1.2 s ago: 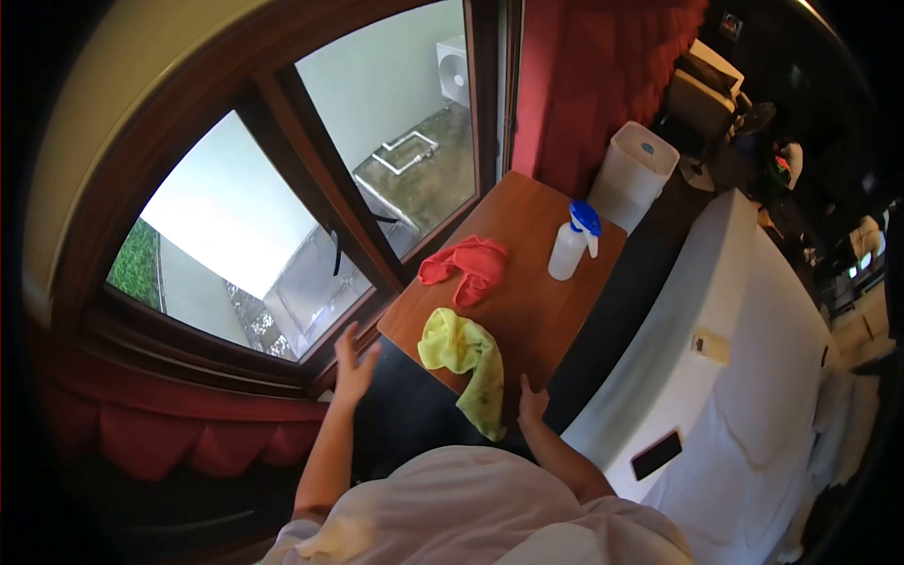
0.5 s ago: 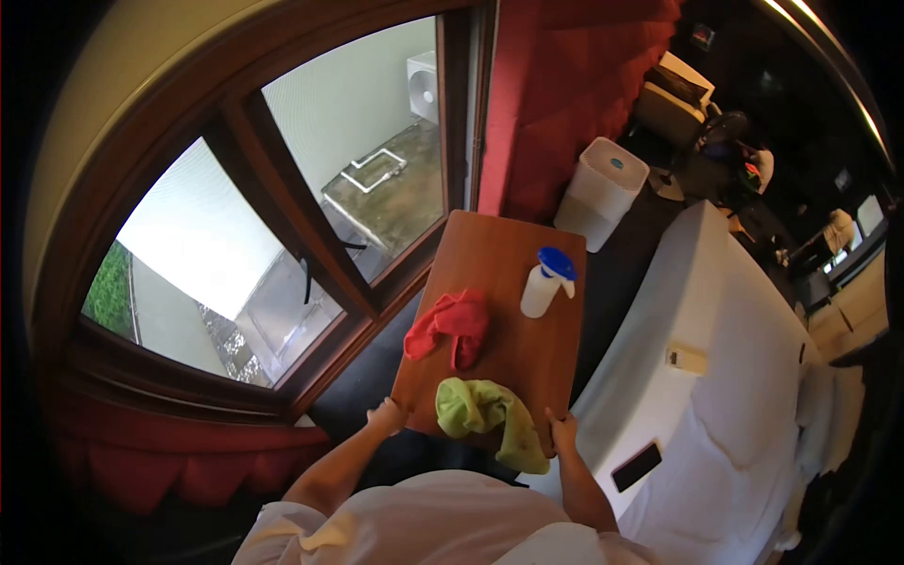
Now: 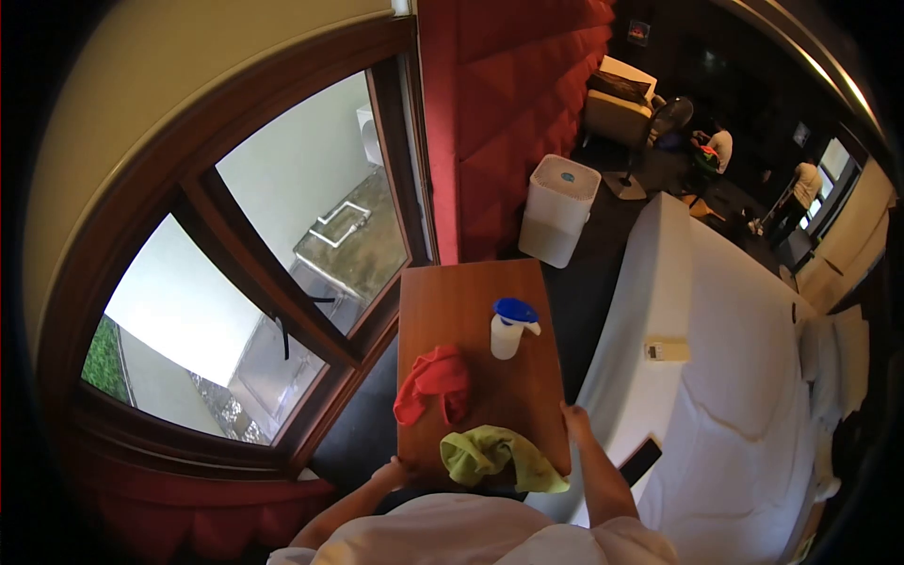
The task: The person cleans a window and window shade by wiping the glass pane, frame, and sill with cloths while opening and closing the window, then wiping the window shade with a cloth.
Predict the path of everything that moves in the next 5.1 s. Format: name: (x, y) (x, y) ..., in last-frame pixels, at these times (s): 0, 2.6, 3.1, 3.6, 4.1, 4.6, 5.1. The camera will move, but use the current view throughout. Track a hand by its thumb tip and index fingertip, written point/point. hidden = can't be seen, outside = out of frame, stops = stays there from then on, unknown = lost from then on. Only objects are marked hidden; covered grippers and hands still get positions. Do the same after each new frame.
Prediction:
small wooden table: (480, 367) hidden hidden (524, 361) stops
red cloth: (435, 381) (490, 349) stops
yellow-green cloth: (500, 458) hidden hidden hidden (505, 443) (505, 443) (518, 422)
white spray bottle with blue nozzle: (510, 328) hidden hidden hidden (581, 336) stops
right hand: (558, 403)/(560, 413) (468, 362)/(482, 353) unknown

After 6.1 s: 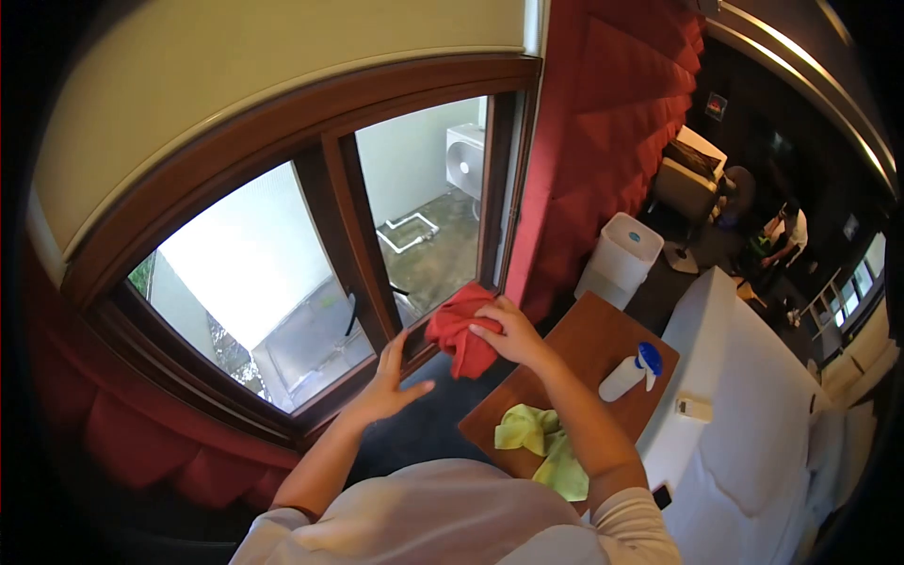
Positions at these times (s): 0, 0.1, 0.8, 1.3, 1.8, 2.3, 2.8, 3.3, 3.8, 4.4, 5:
red cloth: (465, 328) (443, 343) (415, 355) (435, 352) (440, 350) (447, 359) (483, 378) (491, 333) (456, 393) (380, 405) (422, 380)
white spray bottle with blue nozzle: (629, 373) (629, 373) (629, 373) (629, 373) (629, 373) (629, 373) (629, 373) (629, 373) (634, 371) (609, 373) (532, 410)
left hand: (427, 380)/(405, 330) (423, 362)/(408, 324) (452, 301)/(458, 295) (431, 345)/(441, 307) (425, 326)/(451, 318) (389, 323)/(439, 321) (445, 372)/(442, 361) (440, 263)/(446, 269) (496, 398)/(486, 398) (400, 396)/(398, 390) (443, 372)/(443, 373)
right hand: (474, 327)/(477, 315) (453, 330)/(453, 322) (440, 325)/(451, 292) (454, 352)/(459, 334) (453, 369)/(458, 350) (515, 327)/(490, 328) (539, 368)/(533, 362) (600, 324)/(609, 313) (610, 368)/(654, 391) (619, 354)/(644, 344) (534, 412)/(508, 383)

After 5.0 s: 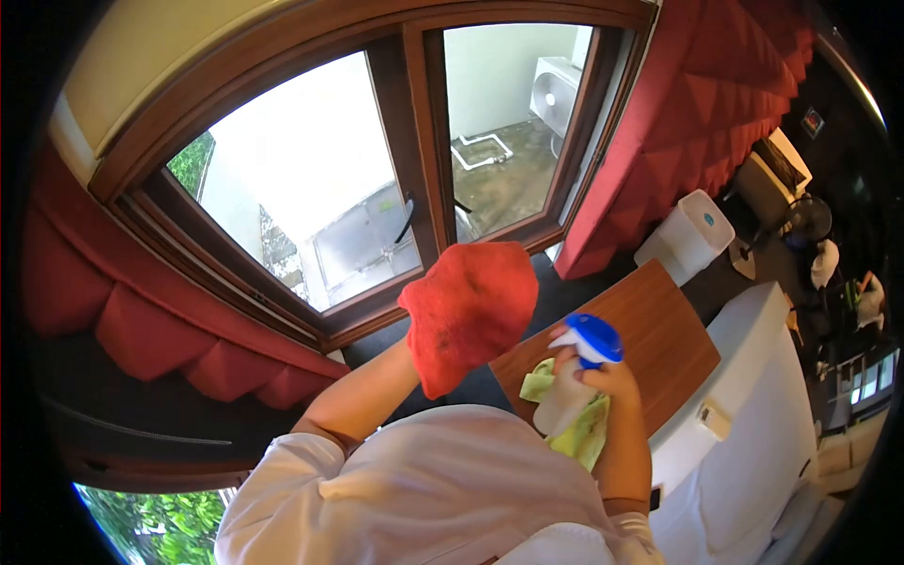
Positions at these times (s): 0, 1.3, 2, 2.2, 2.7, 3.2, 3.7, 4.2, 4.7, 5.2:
red cloth: (468, 309) (360, 242) (471, 134) (473, 116) (484, 98) (510, 155) (593, 329) (593, 329) hidden hidden
yellow-green cloth: (572, 417) (572, 417) (572, 417) (572, 417) (572, 417) (572, 417) (572, 417) (533, 231) outside hidden
white spray bottle with blue nozzle: (575, 374) (655, 355) (655, 355) (655, 355) (655, 355) (655, 355) (655, 355) (655, 355) hidden hidden
left hand: (494, 308)/(494, 309) (363, 233)/(373, 190) (231, 88)/(249, 62) (218, 105)/(260, 105) (256, 29)/(294, 14) outside (249, 15)/outside (267, 6)/outside outside unknown
right hand: (578, 377)/(560, 338) (417, 267)/(420, 233) (544, 127)/(516, 110) (538, 104)/(509, 92) (526, 97)/(503, 87) (542, 144)/(548, 138) (605, 341)/(629, 360) (563, 225)/(585, 215) unknown

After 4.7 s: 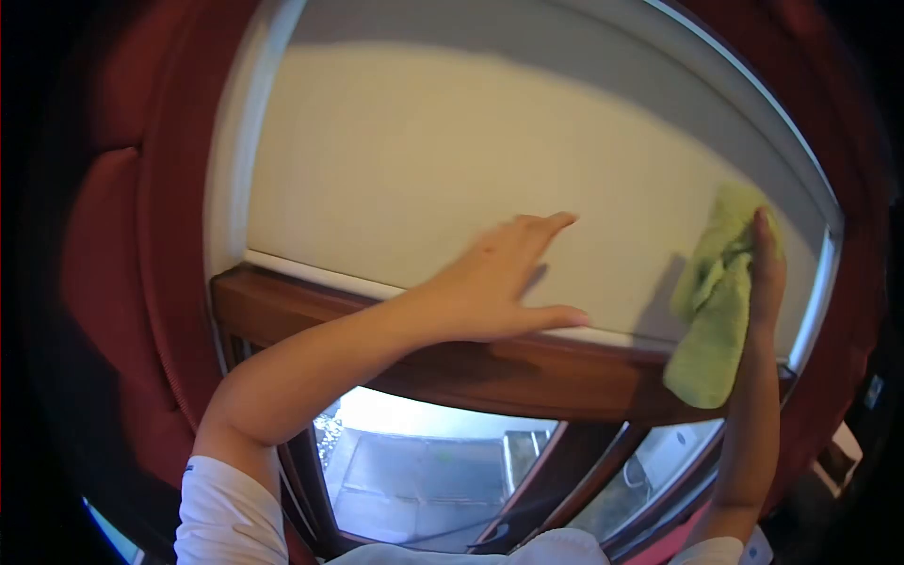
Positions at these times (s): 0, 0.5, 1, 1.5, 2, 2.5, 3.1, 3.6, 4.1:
yellow-green cloth: (715, 292) (516, 191) (390, 20) (390, 60) (352, 70) (649, 75) (724, 192) (812, 239) (808, 268)
left hand: (576, 309)/(574, 237) (470, 122)/(457, 50) (377, 253)/(360, 189) (383, 261)/(368, 194) (377, 264)/(363, 195) (389, 264)/(372, 193) (594, 362)/(596, 300) (676, 341)/(651, 283) (658, 368)/(649, 312)
right hand: (758, 214)/(739, 213) (460, 140)/(461, 54) outside outside outside outside (751, 77)/(756, 58) (803, 169)/(808, 155) (830, 211)/(837, 208)

